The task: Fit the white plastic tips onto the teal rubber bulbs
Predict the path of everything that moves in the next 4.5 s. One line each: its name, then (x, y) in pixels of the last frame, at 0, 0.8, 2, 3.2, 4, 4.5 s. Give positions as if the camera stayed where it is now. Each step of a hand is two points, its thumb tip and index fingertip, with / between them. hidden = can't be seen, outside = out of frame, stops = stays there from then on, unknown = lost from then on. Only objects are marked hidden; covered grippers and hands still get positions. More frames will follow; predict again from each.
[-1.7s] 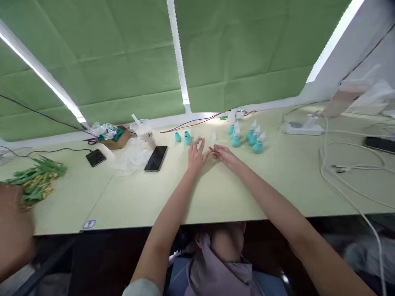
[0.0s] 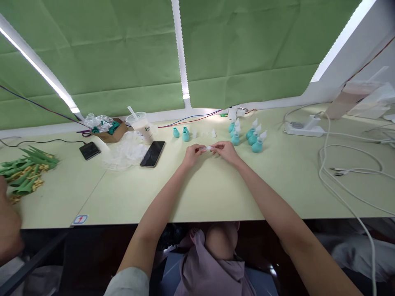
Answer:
teal rubber bulb: (186, 136) (186, 136) (196, 142) (203, 155) (199, 145) (213, 144)
white plastic collar: (209, 148) (210, 150) (214, 142) (210, 153) (200, 141) (217, 140)
translucent white nozzle tip: (204, 149) (207, 151) (217, 142) (215, 151) (202, 136) (220, 137)
left hand: (205, 149)/(206, 148) (208, 150)/(210, 152) (199, 145)/(199, 140) (208, 157)/(207, 154) (198, 145)/(195, 136) (193, 141)/(190, 130)
right hand: (209, 149)/(209, 148) (208, 150)/(208, 149) (211, 144)/(210, 142) (209, 155)/(209, 154) (204, 150)/(206, 137) (207, 147)/(205, 142)

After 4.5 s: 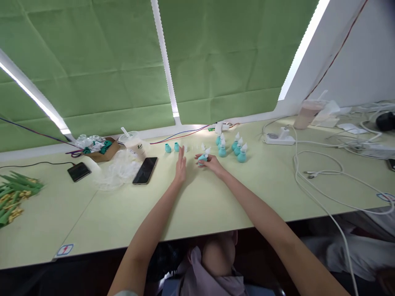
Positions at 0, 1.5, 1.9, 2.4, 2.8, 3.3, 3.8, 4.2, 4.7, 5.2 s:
teal rubber bulb: (202, 158) (225, 155) (226, 157) stops
white plastic collar: (206, 155) hidden hidden hidden hidden (228, 152) stops
translucent white nozzle tip: (209, 151) hidden hidden hidden hidden (228, 148) stops
left hand: (185, 157)/(181, 146) (178, 157)/(181, 155) (179, 158)/(182, 156) (180, 159)/(183, 157) (179, 159)/(183, 157) (179, 161)/(183, 158) (179, 161)/(184, 159) (180, 161)/(184, 159) (183, 163)/(188, 161) (200, 150)/(205, 147)
right hand: (197, 161)/(196, 157) (219, 155)/(224, 153) (221, 158)/(225, 156) (222, 153)/(232, 146) (211, 153)/(209, 149) (203, 146)/(202, 144) unknown

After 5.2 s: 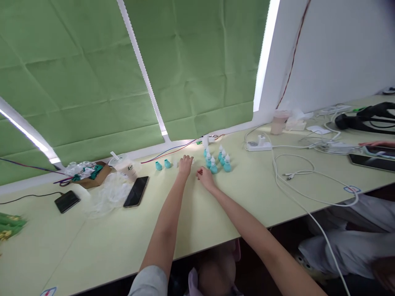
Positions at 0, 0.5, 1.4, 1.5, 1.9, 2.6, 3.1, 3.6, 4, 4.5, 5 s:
white plastic collar: (191, 162) (190, 163) (192, 177) (191, 176) (192, 176) (194, 177) stops
left hand: (189, 164)/(194, 161) (191, 163)/(191, 164) (192, 179)/(192, 177) (191, 179)/(191, 177) (191, 179)/(192, 177) (193, 180)/(194, 178) stops
right hand: (197, 173)/(197, 174) (196, 173)/(197, 174) (194, 171)/(195, 172) (194, 172)/(195, 173) (193, 174)/(194, 175) (193, 177)/(195, 176) (194, 179)/(197, 177) stops

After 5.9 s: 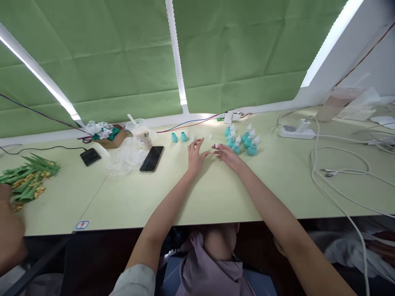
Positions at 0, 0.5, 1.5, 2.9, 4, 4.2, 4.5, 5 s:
white plastic collar: (216, 146) (211, 152) (209, 152) (210, 153) (211, 158) (208, 158) (193, 150) (190, 150)
translucent white nozzle tip: (192, 138) (192, 138) hidden (205, 155) (206, 161) (205, 162) (191, 146) (187, 146)
left hand: (209, 151)/(204, 140) (192, 143)/(189, 137) (197, 139)/(198, 138) (205, 154)/(206, 160) (208, 158)/(208, 165) (207, 160)/(208, 164) (193, 149)/(196, 150) (190, 148)/(192, 146)
right hand: (217, 146)/(214, 147) (212, 150)/(209, 151) (210, 151)/(205, 151) (209, 154)/(209, 150) (209, 160)/(212, 158) (208, 158)/(207, 155) (209, 152)/(207, 149) (199, 142)/(199, 140)

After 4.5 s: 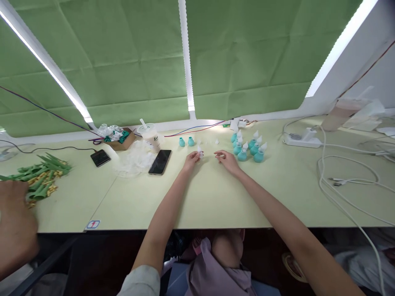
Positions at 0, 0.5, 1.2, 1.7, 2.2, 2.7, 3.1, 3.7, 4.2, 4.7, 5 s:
white plastic collar: (201, 154) (198, 154) (199, 154) (211, 160) (209, 160) (209, 161) (209, 158) (210, 157) (211, 157) (212, 157) (214, 153)
translucent white nozzle tip: (199, 150) (195, 149) (197, 149) (211, 155) (210, 156) (210, 156) (210, 153) (211, 153) (213, 152) (213, 152) (216, 148)
left hand: (202, 153)/(203, 154) (198, 151)/(199, 150) (200, 152)/(201, 150) (211, 158)/(214, 160) (210, 157)/(213, 160) (210, 156)/(213, 160) (210, 155)/(213, 159) (211, 156)/(214, 160) (211, 156)/(215, 155) (211, 157)/(206, 147) (203, 152)/(198, 145)
right hand: (216, 156)/(214, 154) (206, 147)/(205, 145) (204, 145)/(203, 142) (214, 155)/(214, 153) (211, 158)/(209, 156) (212, 157)/(210, 155) (213, 155)/(212, 150) (211, 157)/(210, 152) (212, 156)/(211, 150) (211, 157)/(211, 152) (213, 153)/(214, 150)

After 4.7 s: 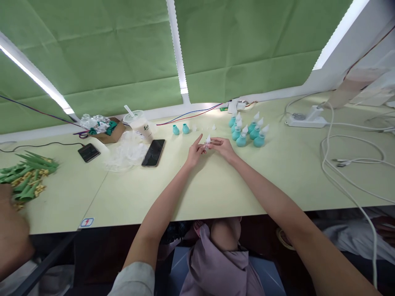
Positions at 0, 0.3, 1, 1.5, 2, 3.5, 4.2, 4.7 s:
teal rubber bulb: (186, 129) (186, 129) (185, 127) (189, 133) (203, 150) (206, 152) (210, 152) (202, 142)
white plastic collar: (208, 145) (210, 141) (211, 139) (214, 139) (211, 143) (210, 149) (213, 150) (202, 138)
translucent white nozzle tip: (209, 140) (212, 136) (212, 134) (218, 135) (215, 141) (214, 148) (217, 149) (203, 134)
left hand: (207, 145)/(202, 134) (198, 141)/(192, 132) (187, 129)/(186, 123) (192, 132)/(190, 129) (208, 152)/(206, 145) (210, 154)/(208, 145) (213, 155)/(212, 145) (205, 144)/(201, 132)
right hand: (207, 145)/(207, 139) (209, 141)/(210, 138) (210, 140)/(209, 134) (212, 139)/(210, 137) (211, 142)/(211, 139) (209, 152)/(207, 148) (212, 154)/(208, 152) (209, 144)/(208, 134)

